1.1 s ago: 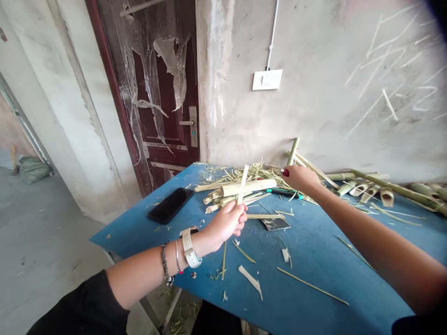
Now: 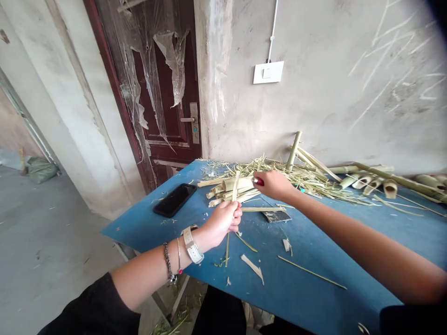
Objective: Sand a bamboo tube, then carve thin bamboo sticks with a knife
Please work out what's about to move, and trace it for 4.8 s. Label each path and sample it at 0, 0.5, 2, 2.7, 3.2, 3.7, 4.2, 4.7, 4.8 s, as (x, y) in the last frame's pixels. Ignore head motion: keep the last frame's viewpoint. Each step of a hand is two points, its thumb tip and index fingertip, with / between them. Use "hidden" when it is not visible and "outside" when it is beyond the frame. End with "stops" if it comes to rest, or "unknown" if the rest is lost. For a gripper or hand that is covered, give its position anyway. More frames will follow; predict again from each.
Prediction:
red-handled knife: (258, 181) (275, 173) (314, 215) stops
thin bamboo strip: (235, 190) (241, 191) (294, 206) (296, 203) (291, 201) (288, 204) (293, 199) (289, 197) (289, 198)
left hand: (239, 201)/(240, 207) (242, 209)/(244, 217) (284, 225)/(286, 223) (274, 212)/(276, 205) (280, 219)/(282, 207) (287, 231)/(284, 214) (284, 223)/(285, 206) (291, 224)/(293, 224) (290, 225)/(293, 224)
right hand: (256, 182)/(258, 186) (273, 177)/(274, 180) (322, 190)/(321, 187) (320, 202)/(311, 196) (304, 197)/(302, 192) (290, 205)/(290, 200) (291, 203)/(296, 199) (292, 208)/(288, 196) (293, 207)/(287, 199)

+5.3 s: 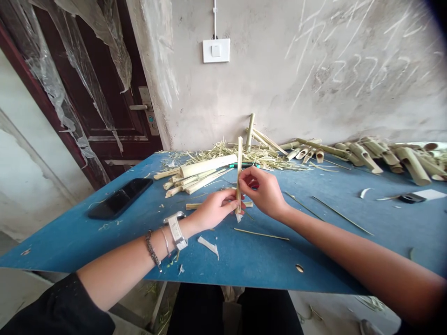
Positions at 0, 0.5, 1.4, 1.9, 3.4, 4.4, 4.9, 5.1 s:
thin bamboo strip: (239, 175) (235, 173) (235, 175) (233, 172) (215, 163) (213, 166) (202, 163) (206, 163)
left hand: (244, 201)/(244, 202) (242, 199)/(244, 199) (241, 201)/(244, 201) (240, 199)/(244, 195) (230, 184)/(234, 183) (229, 185)/(233, 185) (222, 181)/(224, 182) (223, 179)/(226, 180)
right hand: (241, 182)/(241, 184) (240, 185)/(233, 171) (239, 189)/(237, 187) (238, 184)/(235, 183) (244, 205)/(248, 204) (235, 194)/(235, 198) (233, 198)/(234, 203) (241, 182)/(242, 186)

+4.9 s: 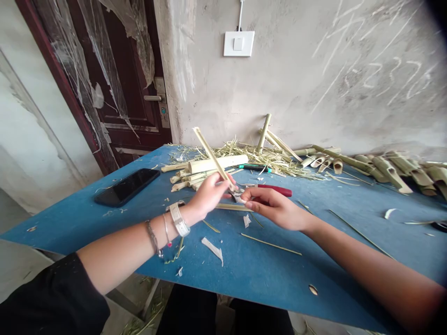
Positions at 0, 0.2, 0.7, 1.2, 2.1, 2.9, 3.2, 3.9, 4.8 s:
thin bamboo strip: (214, 159) (219, 159) (226, 163) (232, 168) (248, 175) (226, 145) (216, 155) hidden hidden
thin bamboo strip: (229, 207) (229, 207) (229, 207) (229, 207) (229, 207) (229, 207) (229, 207) (223, 207) (245, 176)
left hand: (234, 180)/(235, 182) (236, 178)/(238, 180) (240, 183)/(241, 182) (245, 191)/(242, 192) (238, 182)/(237, 186) (230, 123)/(236, 117) (222, 135)/(228, 129) (214, 189)/(231, 172) (200, 176)/(205, 167)
right hand: (245, 200)/(246, 206) (255, 184)/(255, 188) (248, 193)/(243, 191) (243, 200)/(243, 206) (268, 169)/(271, 172) (265, 180)/(264, 180) (259, 187)/(257, 190) (241, 211)/(239, 211) (253, 174)/(251, 171)

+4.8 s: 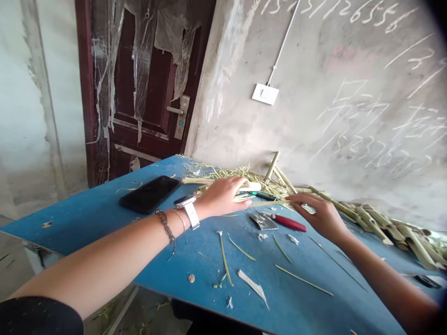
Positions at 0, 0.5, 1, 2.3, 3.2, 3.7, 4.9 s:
thin bamboo strip: hidden (214, 193) (242, 199) (258, 206) (276, 220) (277, 218) (287, 237)
thin bamboo strip: (271, 203) (278, 212) (280, 205) (263, 204) (275, 218) (302, 203) (318, 217)
dark sandpaper piece: (263, 221) (263, 221) (263, 221) (295, 211) (294, 206) (272, 217) (280, 241)
left hand: (248, 197)/(248, 189) (233, 156)/(232, 172) (235, 169)/(232, 175) (249, 216)/(243, 218) (275, 230)/(267, 236) (277, 228)/(272, 229) (284, 235)/(275, 244)
right hand: (291, 203)/(285, 200) (306, 202)/(299, 200) (310, 201)/(306, 199) (304, 202)/(297, 199) (295, 214)/(280, 197) (285, 221)/(269, 207) (288, 223)/(273, 213)

